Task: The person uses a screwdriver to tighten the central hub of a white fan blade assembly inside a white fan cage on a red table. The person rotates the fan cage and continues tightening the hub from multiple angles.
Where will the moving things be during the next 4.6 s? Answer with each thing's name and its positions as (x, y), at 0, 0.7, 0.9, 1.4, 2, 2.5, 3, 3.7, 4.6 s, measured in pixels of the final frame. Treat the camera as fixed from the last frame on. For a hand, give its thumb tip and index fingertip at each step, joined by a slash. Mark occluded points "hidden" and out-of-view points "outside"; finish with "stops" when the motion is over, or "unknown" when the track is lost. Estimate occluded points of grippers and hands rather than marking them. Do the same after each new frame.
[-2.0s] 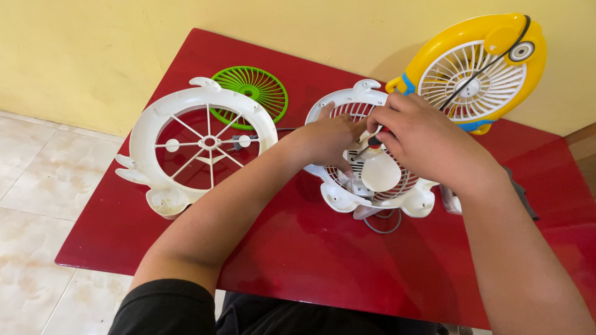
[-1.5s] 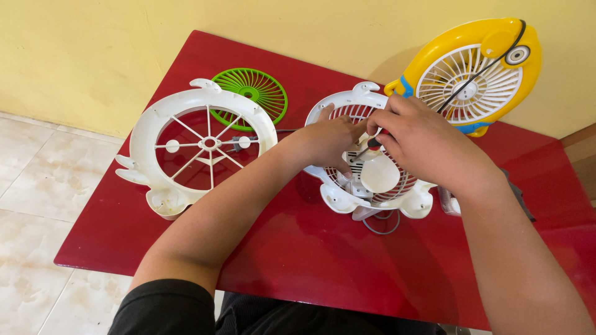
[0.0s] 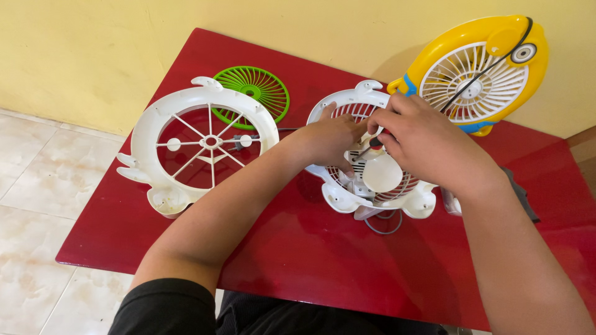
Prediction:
left hand: (348, 178)/(369, 128) (348, 178)/(369, 127) (347, 178)/(370, 126) (347, 177)/(370, 126) (347, 177)/(368, 126) (345, 178)/(375, 117) (348, 177)/(369, 125) (348, 177)/(369, 123) (349, 176)/(375, 112)
right hand: (385, 141)/(374, 130) (384, 141)/(373, 132) (383, 142)/(374, 132) (384, 141)/(374, 132) (383, 142)/(372, 131) (375, 143)/(370, 116) (369, 141)/(369, 124) (368, 142)/(366, 124) (363, 131)/(380, 118)

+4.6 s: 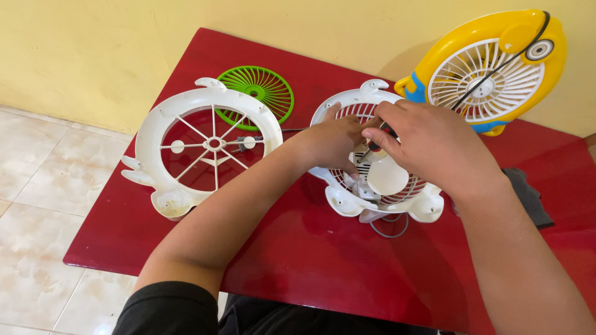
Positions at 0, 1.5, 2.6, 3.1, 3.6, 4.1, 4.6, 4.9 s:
red and black screwdriver: (374, 145) (372, 144) (381, 146) (383, 144) (387, 146) (388, 143) (391, 129) (384, 130)
left hand: (354, 179)/(381, 113) (352, 180)/(378, 124) (352, 180)/(376, 127) (354, 181)/(380, 122) (349, 183)/(384, 116) (354, 181)/(382, 123) (351, 180)/(376, 132) (354, 181)/(379, 133)
right hand: (368, 135)/(385, 121) (368, 138)/(379, 122) (385, 157)/(375, 136) (383, 141)/(382, 129) (392, 132)/(407, 128) (388, 135)/(392, 123) (392, 135)/(397, 112) (375, 134)/(382, 117)

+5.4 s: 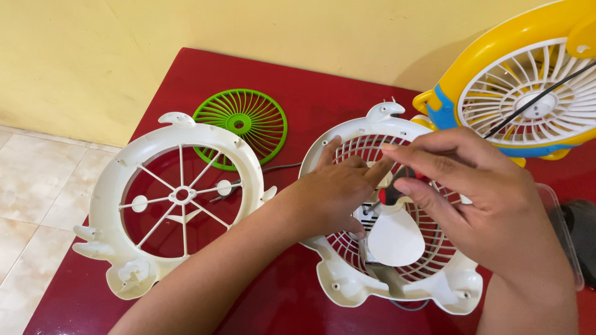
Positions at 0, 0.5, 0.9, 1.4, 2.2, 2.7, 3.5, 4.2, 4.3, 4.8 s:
red and black screwdriver: (393, 191) (393, 189) (412, 205) (410, 197) (407, 192) (408, 194) (405, 197) (408, 192) (411, 187) (407, 195)
left hand: (355, 236)/(390, 157) (355, 235)/(389, 153) (362, 235)/(386, 160) (365, 236)/(388, 172) (359, 236)/(391, 149) stops
right hand: (396, 187)/(390, 147) (409, 187)/(395, 149) (406, 181)/(399, 155) (408, 211)/(395, 176) (408, 193)/(410, 160) (405, 203)/(411, 172) (404, 207)/(412, 174) (402, 209)/(408, 171) (406, 199)/(408, 160) (402, 197)/(410, 161)

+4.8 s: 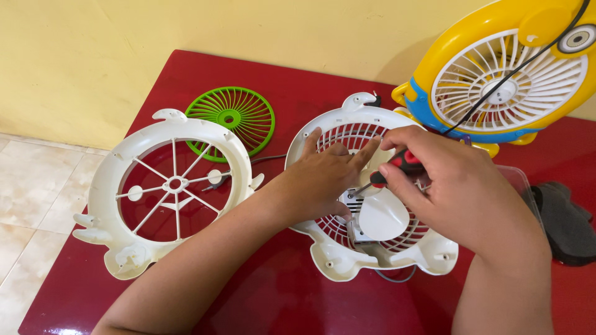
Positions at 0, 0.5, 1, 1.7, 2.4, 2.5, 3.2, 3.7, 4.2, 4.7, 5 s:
red and black screwdriver: (386, 174) (390, 174) (388, 172) (394, 176) (423, 178) (420, 178) (396, 176) (385, 180) (383, 172) (383, 177) (383, 179)
left hand: (341, 218)/(373, 136) (346, 217)/(380, 136) (347, 217)/(378, 138) (357, 188)/(360, 185) (353, 190)/(352, 191) (353, 190)/(351, 190) (341, 213)/(360, 176) (360, 232)/(380, 162) (361, 231)/(374, 163) (361, 235)/(376, 163) (359, 235)/(377, 155)
right hand: (382, 176)/(387, 142) (387, 167)/(397, 140) (388, 176)/(392, 150) (397, 191)/(399, 164) (439, 187)/(442, 161) (435, 188)/(437, 161) (404, 186)/(404, 161) (384, 179)/(392, 157) (378, 170)/(391, 143) (383, 192)/(379, 152) (380, 193)/(377, 153)

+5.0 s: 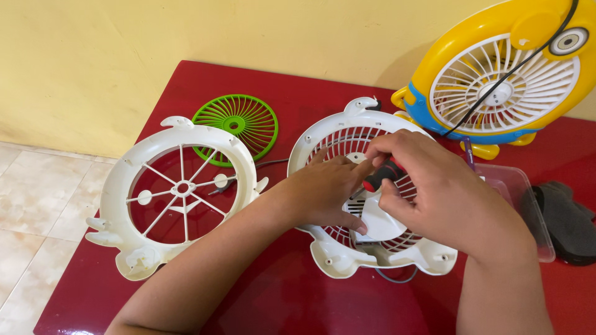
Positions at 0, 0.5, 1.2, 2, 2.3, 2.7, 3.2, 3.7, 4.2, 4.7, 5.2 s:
red and black screwdriver: (375, 180) (376, 179) (371, 176) (364, 169) (367, 172) (367, 178) (367, 179) (368, 181) (365, 169) (370, 175) (370, 170)
left hand: (357, 236)/(373, 159) (355, 236)/(376, 160) (355, 237)/(374, 160) (357, 234)/(361, 176) (357, 234)/(361, 163) (358, 235)/(361, 164) (349, 233)/(365, 171) (343, 231)/(368, 169) (344, 232)/(356, 175) (339, 230)/(368, 163) (364, 189)/(372, 163)
right hand: (373, 192)/(370, 155) (380, 188)/(383, 154) (375, 187)/(375, 152) (356, 174)/(361, 129) (373, 178)/(363, 145) (376, 184)/(370, 160) (375, 185)/(370, 162) (378, 189)/(372, 164) (359, 163)/(375, 137) (378, 176)/(376, 149) (374, 174)/(369, 134)

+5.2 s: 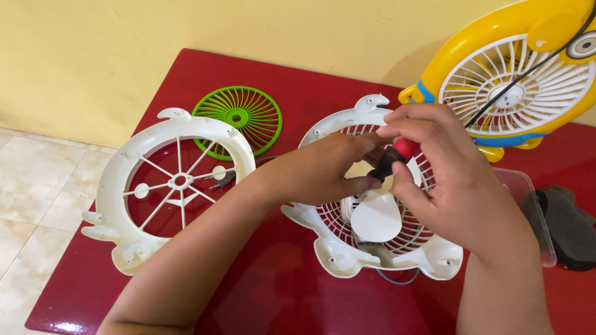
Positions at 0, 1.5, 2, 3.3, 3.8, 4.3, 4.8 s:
red and black screwdriver: (384, 167) (379, 166) (375, 172) (380, 177) stops
left hand: (375, 187)/(384, 160) (384, 190)/(393, 167) (358, 220)/(381, 162) (345, 233)/(365, 177) (350, 225)/(365, 174) stops
right hand: (389, 172)/(388, 130) (393, 161)/(393, 137) (395, 163)/(394, 134) (369, 173)/(384, 146) (373, 172)/(386, 154) (373, 177)/(385, 161) (372, 179)/(383, 161)

